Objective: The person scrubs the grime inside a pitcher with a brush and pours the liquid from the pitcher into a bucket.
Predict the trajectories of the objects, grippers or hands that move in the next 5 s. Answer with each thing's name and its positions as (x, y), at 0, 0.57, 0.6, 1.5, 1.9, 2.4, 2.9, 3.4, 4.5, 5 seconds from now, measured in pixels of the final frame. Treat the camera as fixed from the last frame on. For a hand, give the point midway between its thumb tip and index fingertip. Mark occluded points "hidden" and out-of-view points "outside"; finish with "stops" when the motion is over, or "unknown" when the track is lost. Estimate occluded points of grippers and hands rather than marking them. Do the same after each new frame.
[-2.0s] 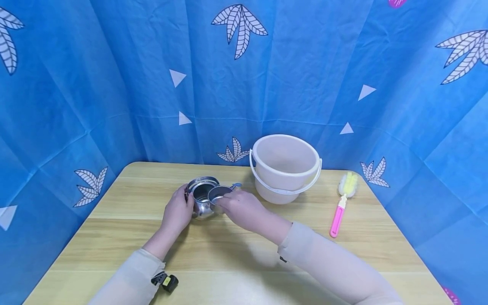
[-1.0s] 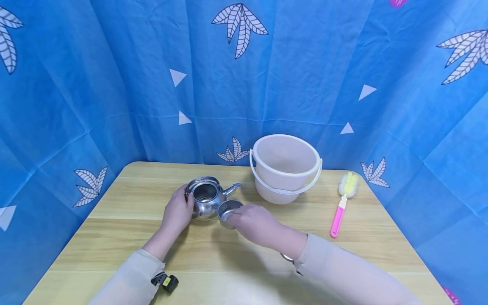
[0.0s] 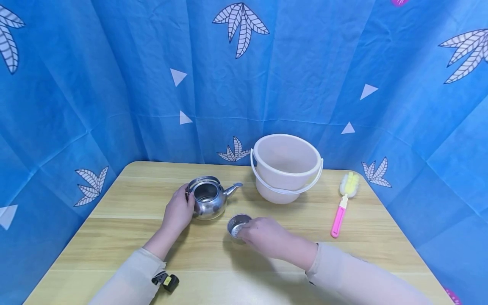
metal tea strainer basket: (239, 227) (244, 233) (244, 233) (249, 239) (251, 241) (252, 242) stops
right hand: (240, 241) (245, 246) (245, 247) (249, 254) (253, 256) (255, 259) (254, 259) (256, 258) (268, 244) (278, 239)

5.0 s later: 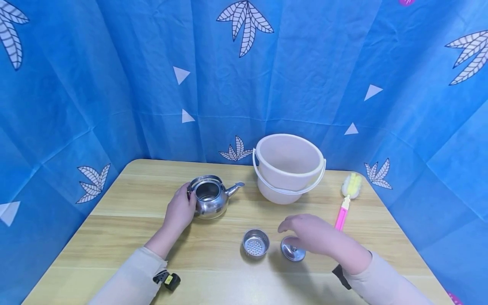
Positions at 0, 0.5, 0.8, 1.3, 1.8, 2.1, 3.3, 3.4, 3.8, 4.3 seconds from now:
right hand: (281, 239) (289, 235) (295, 230) (303, 224) (310, 221) (314, 218) (328, 210) (329, 210) (334, 210) (336, 210)

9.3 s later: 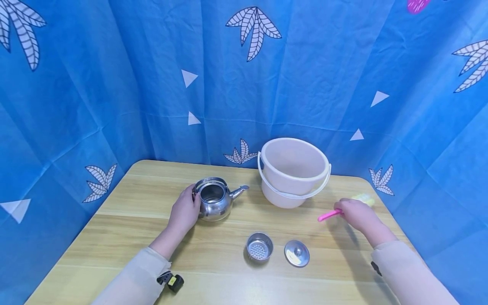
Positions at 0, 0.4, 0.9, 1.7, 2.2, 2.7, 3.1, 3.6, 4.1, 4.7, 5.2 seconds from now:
sponge brush with pink handle: (345, 208) (346, 205) (345, 202) (343, 200) (339, 200) (339, 197) (337, 194) (333, 190) (328, 186) (318, 183) (305, 178)
right hand: (336, 215) (336, 212) (338, 207) (334, 205) (332, 202) (332, 198) (330, 194) (327, 190) (321, 186) (311, 183) (299, 177)

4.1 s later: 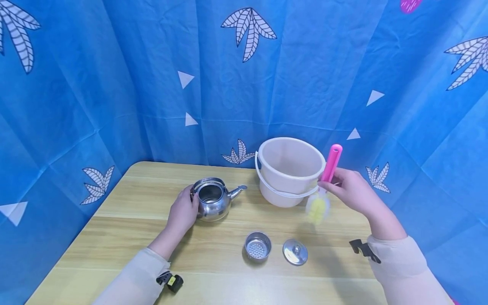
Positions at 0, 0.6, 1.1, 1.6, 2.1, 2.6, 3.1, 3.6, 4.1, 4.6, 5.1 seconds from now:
sponge brush with pink handle: (324, 185) (314, 182) (301, 177) (288, 173) (277, 167) (264, 163) (250, 162) (242, 163) (233, 167) (228, 170) (226, 172)
right hand: (318, 184) (308, 181) (295, 176) (282, 171) (272, 164) (261, 158) (246, 157) (237, 158) (227, 163) (223, 165) (220, 168)

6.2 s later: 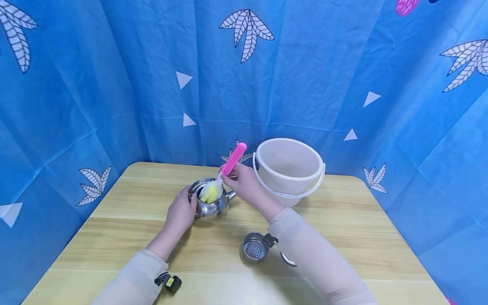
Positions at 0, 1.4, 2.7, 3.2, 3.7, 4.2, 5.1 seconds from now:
sponge brush with pink handle: (222, 175) (219, 180) (215, 179) (211, 180) (206, 183) (202, 183) (199, 181)
right hand: (217, 173) (215, 178) (209, 179) (204, 179) (198, 184) (194, 183) (193, 183)

